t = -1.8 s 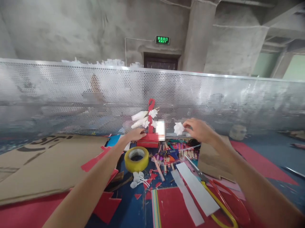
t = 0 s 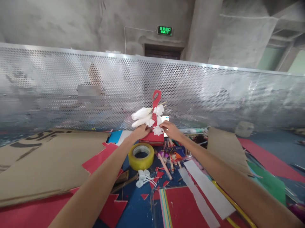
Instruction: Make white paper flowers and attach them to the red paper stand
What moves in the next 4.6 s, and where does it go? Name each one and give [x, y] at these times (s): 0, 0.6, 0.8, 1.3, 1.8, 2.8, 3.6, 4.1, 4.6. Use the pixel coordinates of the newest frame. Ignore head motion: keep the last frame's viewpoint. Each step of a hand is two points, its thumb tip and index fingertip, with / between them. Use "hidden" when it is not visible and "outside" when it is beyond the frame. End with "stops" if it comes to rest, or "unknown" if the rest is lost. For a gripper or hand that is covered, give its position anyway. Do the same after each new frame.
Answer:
right hand: [164, 128]/[159, 129] [154, 133]/[157, 127] [154, 132]/[156, 126] [155, 131]/[155, 126] [157, 129]/[157, 129] [160, 127]/[159, 131] [158, 126]/[158, 128] [157, 127]/[158, 126] unknown

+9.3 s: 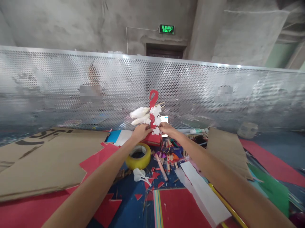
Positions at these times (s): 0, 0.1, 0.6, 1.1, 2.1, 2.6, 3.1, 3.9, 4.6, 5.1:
white paper flower: [156, 131] [156, 131] [156, 129] [158, 127] [154, 125] stops
left hand: [153, 129]/[150, 130] [153, 129]/[150, 130] [152, 128]/[150, 130] [154, 131]/[152, 128] [146, 138]/[146, 129] [145, 138]/[146, 129] unknown
right hand: [154, 128]/[156, 129] [155, 129]/[156, 129] [158, 129]/[157, 129] [158, 125]/[158, 124] [155, 129]/[156, 123] [156, 131]/[154, 125] [172, 139]/[170, 139] [194, 181]/[189, 167] [194, 191]/[192, 179] [189, 185]/[186, 186]

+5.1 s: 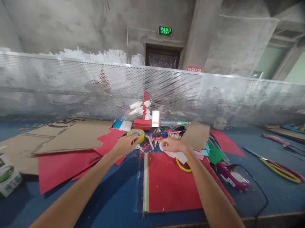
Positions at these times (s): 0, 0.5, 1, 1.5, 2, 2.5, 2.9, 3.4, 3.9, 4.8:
narrow white paper strip: [167, 149] [149, 147] [146, 147] [147, 148] [147, 149] [144, 152] [146, 148] [148, 144] [148, 145] [144, 146]
left hand: [139, 140]/[139, 141] [147, 146]/[148, 140] [146, 146]/[146, 146] [147, 148]/[145, 149] [146, 149]/[144, 150] [145, 154]/[146, 153] [147, 149]/[145, 149] [148, 150]/[146, 147] [149, 149]/[150, 146] [145, 140]/[143, 138]
right hand: [165, 149]/[164, 151] [151, 148]/[151, 148] [149, 146]/[150, 145] [149, 152]/[146, 149] [153, 149]/[145, 147] [147, 151]/[145, 151] [148, 144]/[147, 146] [149, 141]/[150, 143] [149, 141]/[149, 139] [145, 146]/[144, 138]

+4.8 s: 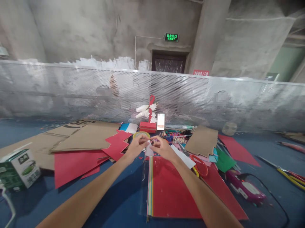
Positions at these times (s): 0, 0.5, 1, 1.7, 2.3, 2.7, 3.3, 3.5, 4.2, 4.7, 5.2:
left hand: [151, 142]/[148, 140] [152, 143]/[149, 141] [150, 144]/[149, 140] [151, 144]/[149, 141] [148, 145]/[150, 144] [151, 147]/[149, 149] stops
right hand: [150, 148]/[150, 141] [150, 150]/[150, 142] [150, 148]/[151, 142] [151, 148]/[151, 142] [154, 147]/[152, 143] [150, 153]/[150, 146] [152, 148]/[149, 147] [153, 149]/[149, 148] [152, 146]/[151, 147] [150, 145]/[150, 146] [151, 144]/[152, 148]

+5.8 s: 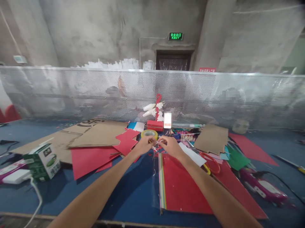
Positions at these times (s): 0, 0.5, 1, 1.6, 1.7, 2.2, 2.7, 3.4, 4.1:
right hand: [158, 143]/[157, 143] [159, 142]/[158, 143] [158, 141]/[162, 150] [159, 144]/[159, 145] [160, 145]/[159, 146] [162, 145]/[162, 148] [161, 140]/[163, 146] [159, 144]/[160, 148] [158, 144]/[161, 153]

